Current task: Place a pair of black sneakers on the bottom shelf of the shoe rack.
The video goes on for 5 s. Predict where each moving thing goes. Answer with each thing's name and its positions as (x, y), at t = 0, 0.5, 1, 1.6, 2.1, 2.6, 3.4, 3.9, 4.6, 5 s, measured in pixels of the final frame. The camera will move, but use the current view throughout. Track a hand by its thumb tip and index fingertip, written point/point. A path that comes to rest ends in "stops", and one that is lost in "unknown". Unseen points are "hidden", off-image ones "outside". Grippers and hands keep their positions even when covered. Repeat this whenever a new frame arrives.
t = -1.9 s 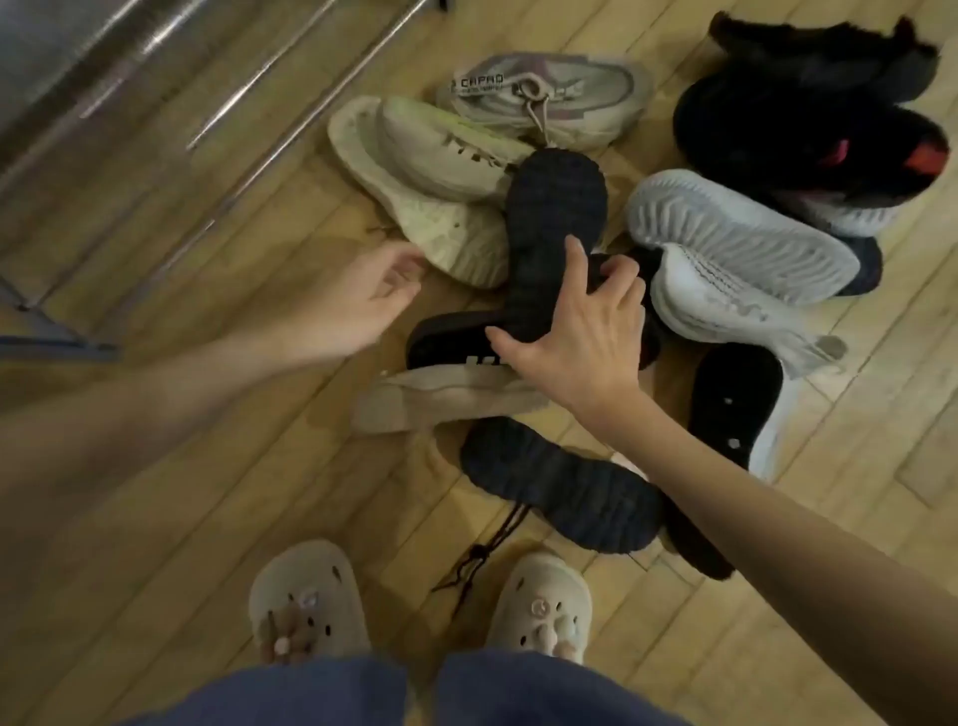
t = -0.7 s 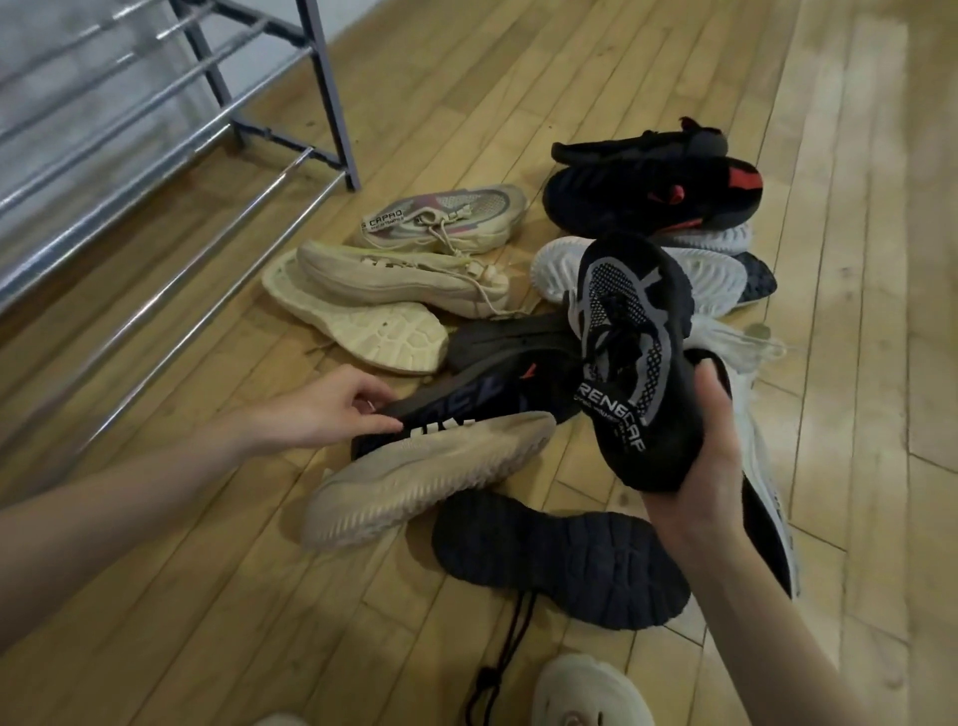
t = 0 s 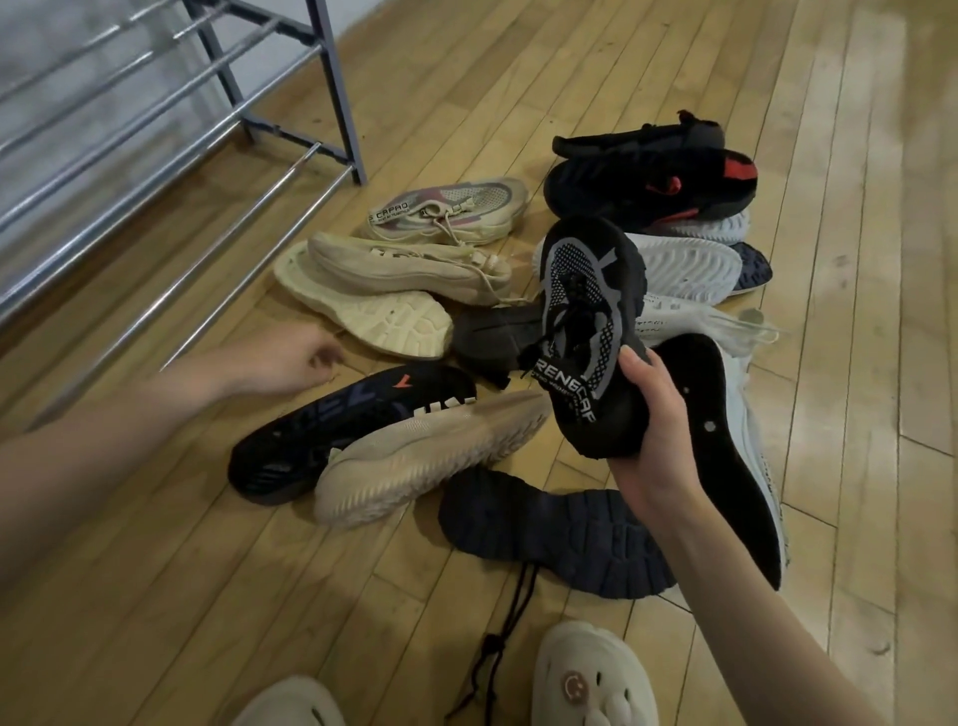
black sneaker with gray mesh: (593, 335) (667, 332) (664, 323) (608, 361) (676, 439) (695, 417) (527, 331) (253, 290) (129, 305) (133, 305)
black sneaker with gray mesh: (557, 533) (557, 533) (557, 533) (557, 533) (567, 537) (479, 457) (328, 340) (81, 388) (27, 401) (7, 409)
black slip-on with blue lettering: (501, 338) (543, 335) (508, 330) (447, 333) stops
left hand: (329, 371)/(344, 359) (509, 367)/(509, 305) (483, 312)/(475, 323) (348, 277)/(347, 312) (496, 552)/(554, 487) (465, 466)/(467, 464) (311, 401)/(324, 407) (91, 414)/(111, 398) (12, 424)/(7, 429) (101, 441)/(46, 426)
right hand: (616, 354)/(602, 334) (687, 368)/(676, 344) (683, 363)/(669, 336) (635, 392)/(621, 373) (708, 478)/(690, 450) (742, 469)/(702, 438) (549, 386)/(542, 344) (259, 307)/(257, 292) (150, 291)/(151, 302) (222, 314)/(215, 299)

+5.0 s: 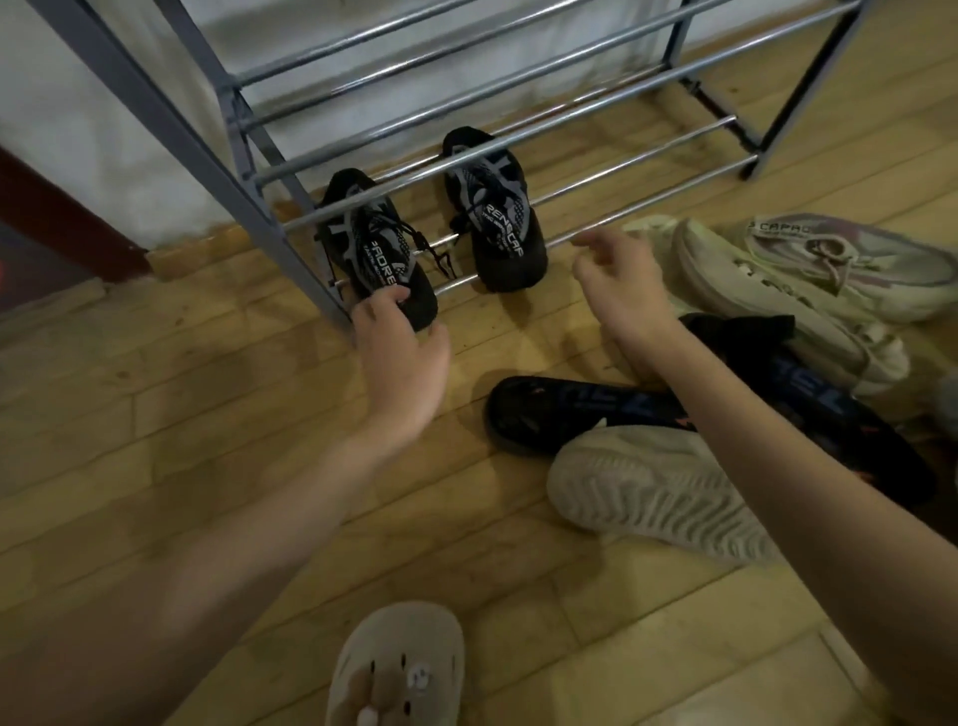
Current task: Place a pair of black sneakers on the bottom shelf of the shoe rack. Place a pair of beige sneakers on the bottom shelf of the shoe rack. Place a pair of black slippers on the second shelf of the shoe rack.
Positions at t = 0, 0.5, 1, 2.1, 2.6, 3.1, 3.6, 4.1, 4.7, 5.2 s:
black slip-on with blue lettering: (816, 412) (816, 412) (816, 412) (816, 412) (816, 412) (816, 412) (816, 412) (816, 412) (816, 412) (780, 413)
beige sneaker with lime stripe: (659, 491) (691, 495) (692, 565) (615, 337) (579, 288) (614, 197) (591, 167) (604, 131) (605, 149) (605, 149)
beige sneaker with lime stripe: (786, 304) (786, 304) (786, 304) (802, 301) (802, 250) (748, 137) (701, 68) (710, 83) (739, 124) (739, 124)
left hand: (431, 320)/(404, 284) (653, 518)/(623, 420) (624, 651)/(610, 563) (535, 353)/(558, 372) (529, 298)/(549, 317) (583, 198)/(588, 241) (575, 183)/(573, 211) (594, 147)/(588, 170) (651, 256)/(639, 243) (714, 367)/(678, 370)
right hand: (575, 261)/(569, 242) (801, 540)/(809, 513) (788, 536)/(795, 561) (817, 326)/(904, 276) (822, 299)/(898, 245) (760, 183)/(820, 198) (691, 121)/(742, 124) (691, 146)/(743, 116) (775, 295)/(792, 264) (742, 500)/(777, 505)

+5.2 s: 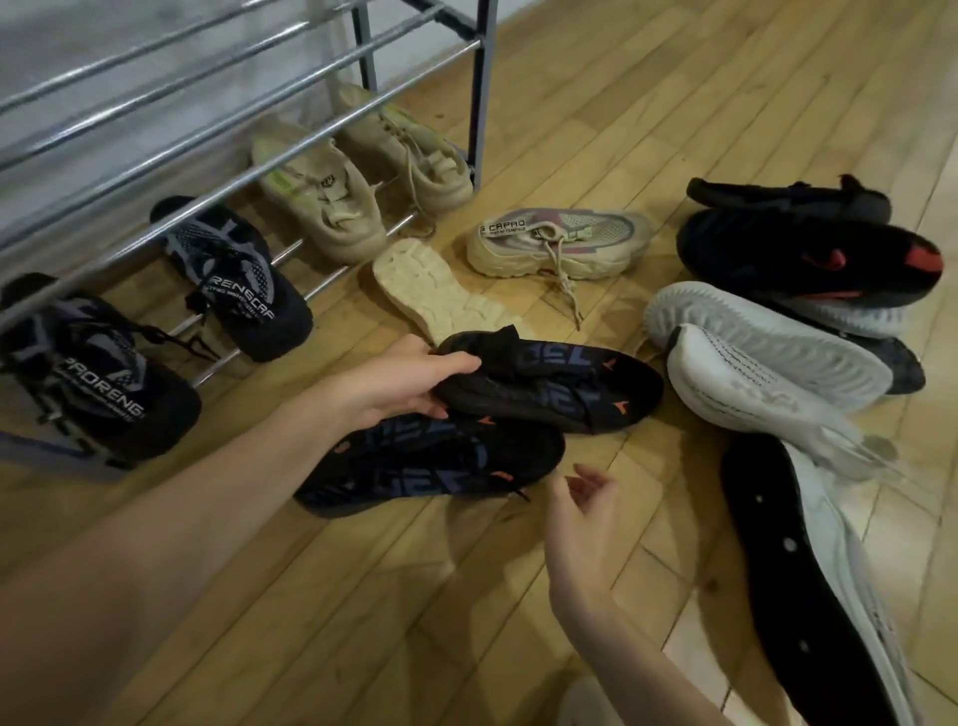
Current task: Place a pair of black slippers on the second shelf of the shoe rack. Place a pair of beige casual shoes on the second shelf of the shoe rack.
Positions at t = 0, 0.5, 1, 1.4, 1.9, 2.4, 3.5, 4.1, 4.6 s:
black slip-on with blue lettering: (430, 461) (430, 461) (437, 453) (535, 441) (514, 173) (384, 94) (401, 38) stops
black slip-on with blue lettering: (546, 382) (418, 314) (290, 367) (327, 379) (301, 139) (228, 61) (268, 45) stops
beige shoe with gray and pink panels: (439, 295) (439, 295) (439, 295) (439, 295) (439, 295) (439, 295) (453, 315) (479, 327) (466, 333)
left hand: (482, 363)/(464, 373) (330, 399)/(354, 368) (210, 486)/(232, 437) (242, 493)/(257, 446) (254, 269)/(257, 242) (260, 129)/(225, 121) (349, 315)/(365, 313) (365, 343)/(366, 341) (355, 333)/(368, 345)
right hand: (547, 467)/(573, 459) (419, 502)/(439, 502) (368, 474)/(368, 481) (513, 491)/(519, 480) (550, 198)/(549, 179) (426, 77)/(405, 89) (459, 346)/(493, 285) (525, 293)/(489, 332) (574, 275)/(510, 321)

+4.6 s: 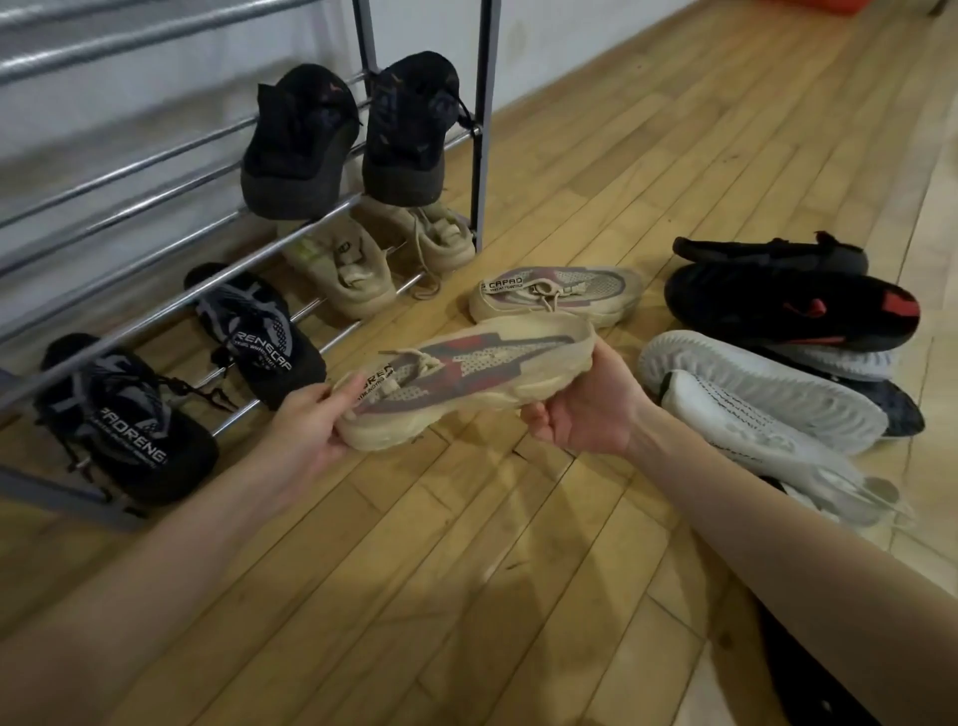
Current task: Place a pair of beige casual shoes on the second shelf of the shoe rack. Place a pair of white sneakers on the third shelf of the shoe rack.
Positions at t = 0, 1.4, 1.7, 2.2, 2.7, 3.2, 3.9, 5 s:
beige shoe with gray and pink panels: (467, 379) (363, 406) (352, 366) outside outside outside stops
beige shoe with gray and pink panels: (555, 293) (530, 379) (523, 368) (329, 301) (58, 221) (116, 257) stops
white knit shoe with black sole: (771, 446) (771, 446) (771, 446) (771, 446) (771, 446) (771, 446) (771, 446) (752, 433)
left hand: (364, 380)/(375, 391) (322, 478)/(330, 451) (301, 470)/(293, 432) (43, 425)/(19, 416) outside outside/(78, 447) (495, 484)/(495, 476) (700, 320)/(671, 340)
right hand: (567, 323)/(508, 367) (491, 461)/(534, 386) (490, 414)/(542, 361) (335, 460)/(359, 355) (88, 321)/(106, 195) (257, 411)/(258, 297) (731, 504)/(748, 452) (817, 495)/(835, 454)

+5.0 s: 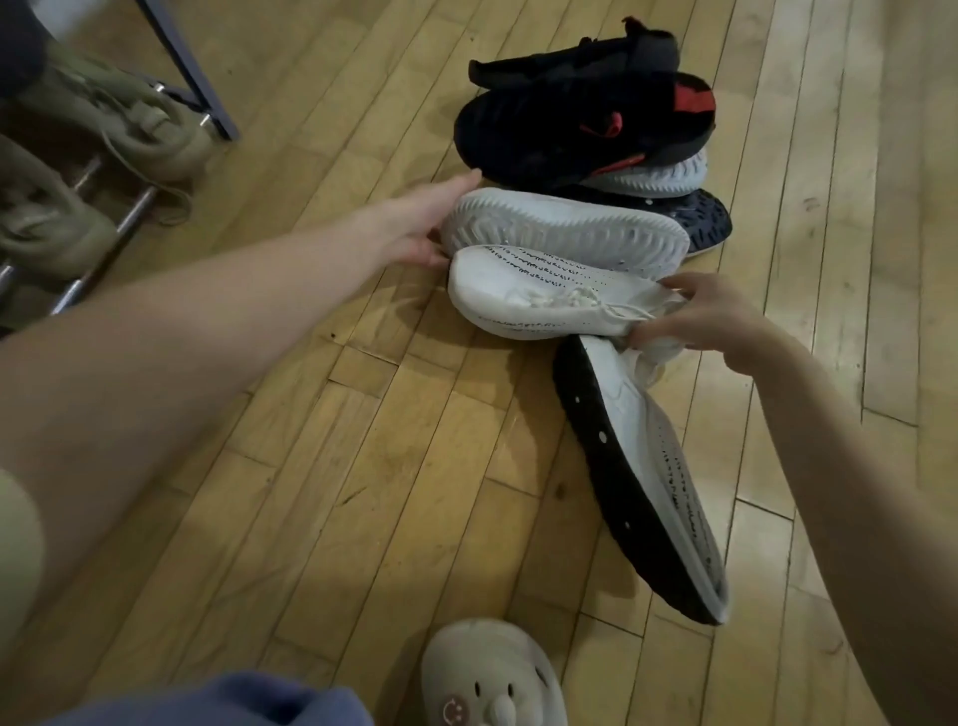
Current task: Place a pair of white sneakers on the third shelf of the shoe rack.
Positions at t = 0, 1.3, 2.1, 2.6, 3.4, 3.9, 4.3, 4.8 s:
white sneaker with ribbed sole: (566, 229) outside outside (13, 400) (155, 356) (272, 252) (257, 207) (271, 221)
white sneaker with ribbed sole: (651, 178) (651, 178) (651, 178) (651, 178) (651, 178) (651, 178) (651, 178) (597, 144)
white knit shoe with black sole: (557, 295) (352, 198) (346, 352) (364, 404) stops
white knit shoe with black sole: (644, 476) (644, 476) (644, 476) (541, 448) (514, 410) stops
black sneaker with red accents: (584, 127) (584, 127) (584, 127) (584, 127) (584, 127) (579, 117) (473, 227) (465, 260)
left hand: (486, 177)/(474, 207) outside outside (78, 548)/(56, 437) (140, 502)/(159, 394) (264, 373)/(260, 308) (255, 334)/(255, 283) (270, 329)/(268, 286)
right hand: (625, 339)/(645, 289) (401, 239)/(397, 218) (390, 371)/(405, 353) (476, 466)/(522, 412) (472, 296)/(512, 286) (583, 178)/(568, 71) (462, 269)/(514, 199) (513, 179)/(478, 114)

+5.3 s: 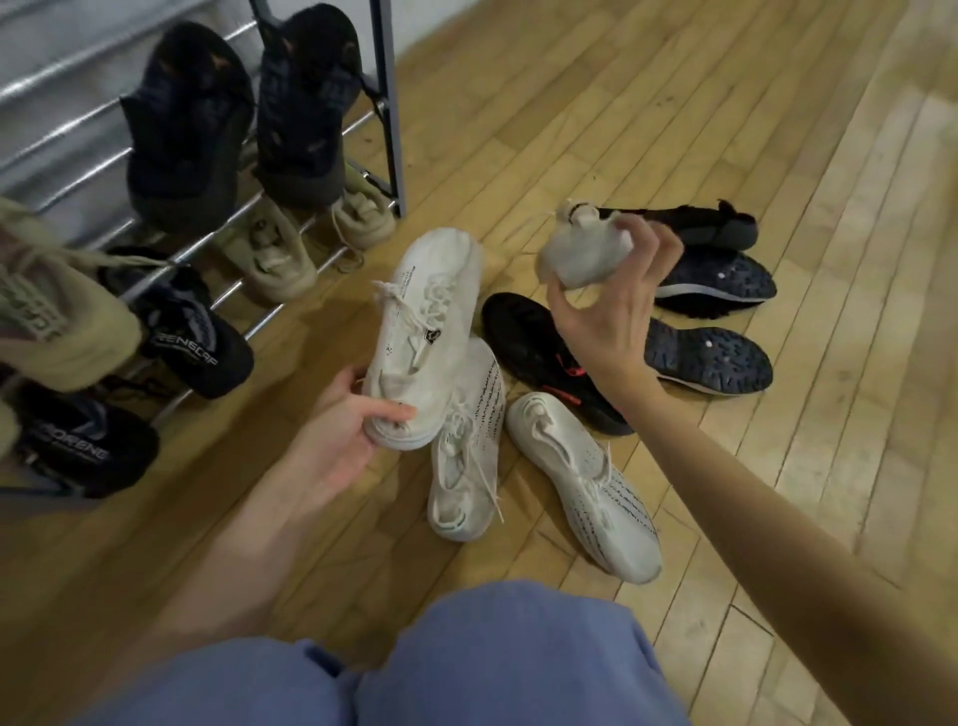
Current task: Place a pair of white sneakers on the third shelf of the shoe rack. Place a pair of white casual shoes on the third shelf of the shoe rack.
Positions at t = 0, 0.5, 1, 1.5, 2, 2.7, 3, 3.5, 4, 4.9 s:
white sneaker with ribbed sole: (424, 337) (391, 333) (175, 243) outside outside outside stops
white sneaker with ribbed sole: (587, 251) (503, 341) (302, 193) outside outside outside stops
white knit shoe with black sole: (467, 442) (467, 442) (467, 442) (467, 442) (467, 442) (467, 442) (467, 442) (469, 438) (452, 437) outside
white knit shoe with black sole: (584, 486) (584, 486) (584, 486) (584, 486) (584, 486) (584, 486) (568, 477) (576, 471) (573, 480) outside
left hand: (415, 418)/(400, 372) (360, 443)/(351, 384) (56, 470)/(31, 358) outside outside (241, 466)/(250, 455) (443, 503)/(398, 459) (468, 504)/(441, 483) (433, 472)/(434, 458) outside
right hand: (554, 275)/(617, 219) (495, 391)/(553, 351) (292, 319)/(399, 263) outside outside (475, 412)/(504, 359) (547, 496)/(600, 437) (565, 529)/(619, 466) (549, 487)/(603, 457) outside

